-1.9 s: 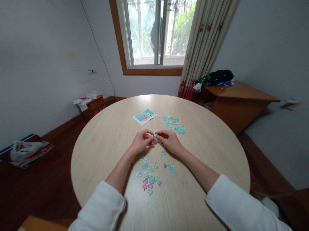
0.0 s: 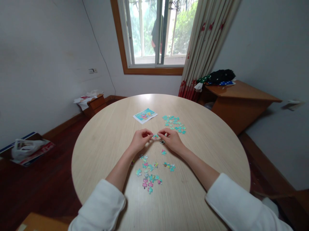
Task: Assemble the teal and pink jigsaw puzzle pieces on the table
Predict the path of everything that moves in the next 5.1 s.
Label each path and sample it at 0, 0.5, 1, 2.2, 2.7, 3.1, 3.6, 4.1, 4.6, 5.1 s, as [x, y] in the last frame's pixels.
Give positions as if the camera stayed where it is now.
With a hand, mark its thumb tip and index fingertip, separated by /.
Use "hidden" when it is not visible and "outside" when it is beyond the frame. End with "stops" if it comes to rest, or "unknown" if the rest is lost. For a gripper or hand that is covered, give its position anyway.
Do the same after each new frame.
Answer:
left hand: [155, 135]/[153, 136] [155, 135]/[152, 137] [155, 134]/[152, 137] [155, 136]/[154, 138] [155, 137]/[153, 137] [156, 137]/[154, 138] [157, 137]/[154, 138] [155, 137]/[155, 138] [152, 138]/[154, 139] [150, 139]/[154, 139]

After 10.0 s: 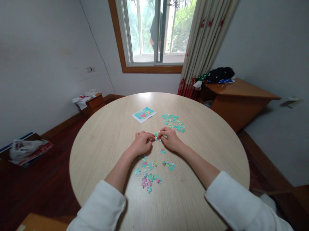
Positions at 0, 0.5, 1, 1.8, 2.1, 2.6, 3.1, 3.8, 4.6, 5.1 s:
pink and blue jigsaw piece: [156, 138] [148, 138] [147, 138] [147, 137] stops
left hand: [150, 141]/[156, 142] [144, 136]/[148, 137] [142, 136]/[145, 136] [147, 137]/[147, 138] [146, 137]/[147, 137] [146, 137]/[147, 136] stops
right hand: [161, 136]/[157, 140] [166, 134]/[159, 131] [166, 134]/[159, 131] [164, 133]/[158, 132] [150, 148]/[145, 151] [146, 159]/[144, 157] [146, 159]/[144, 156] [149, 155]/[149, 156] [147, 157]/[146, 155] [148, 157]/[147, 156]

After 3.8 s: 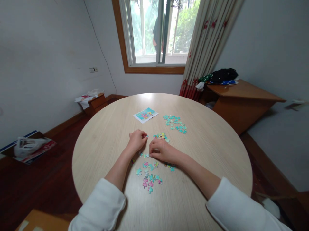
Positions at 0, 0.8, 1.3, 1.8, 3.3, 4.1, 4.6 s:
pink and blue jigsaw piece: [148, 137] [147, 137] [147, 136] [147, 137] [147, 135] [157, 139] [157, 140]
teal jigsaw piece: [147, 156] [147, 156] [147, 156] [148, 152] [161, 130] [165, 128] [163, 131]
left hand: [147, 137]/[148, 137] [147, 137]/[147, 137] [147, 137]/[147, 135] [147, 137]/[147, 136] [147, 134]/[148, 136] [158, 143]/[161, 143] unknown
right hand: [150, 155]/[151, 156] [148, 157]/[148, 155] [149, 157]/[148, 156] [150, 152]/[148, 152] [160, 131]/[159, 128] [164, 130]/[163, 128] [163, 133]/[161, 131]

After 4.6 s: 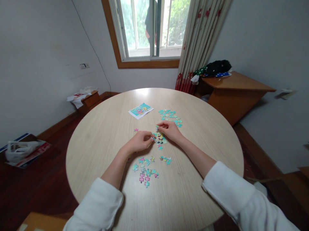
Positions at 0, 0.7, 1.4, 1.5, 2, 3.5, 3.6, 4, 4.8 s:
pink and blue jigsaw piece: [152, 136] [152, 138] [152, 138] [152, 138] [153, 138] [153, 139] [153, 138] [151, 134] [146, 128]
teal jigsaw piece: [158, 126] [155, 130] [155, 130] [155, 130] [153, 129] [152, 129] [153, 129] [154, 127] [156, 124]

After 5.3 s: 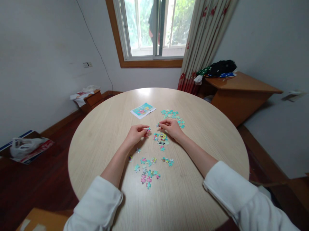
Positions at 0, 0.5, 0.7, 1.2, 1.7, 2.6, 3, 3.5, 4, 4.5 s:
teal jigsaw piece: [158, 125] [156, 129] [156, 130] [156, 130] [156, 130] [158, 127] [159, 127] [155, 129] [153, 132] [153, 132]
right hand: [157, 124]/[160, 124] [157, 129]/[155, 129] [157, 129]/[155, 129] [156, 130]/[155, 129] [156, 129]/[155, 129] [161, 128]/[158, 128] [161, 128]/[158, 128] [156, 130]/[153, 130] [154, 132]/[153, 133] [154, 133]/[153, 134]

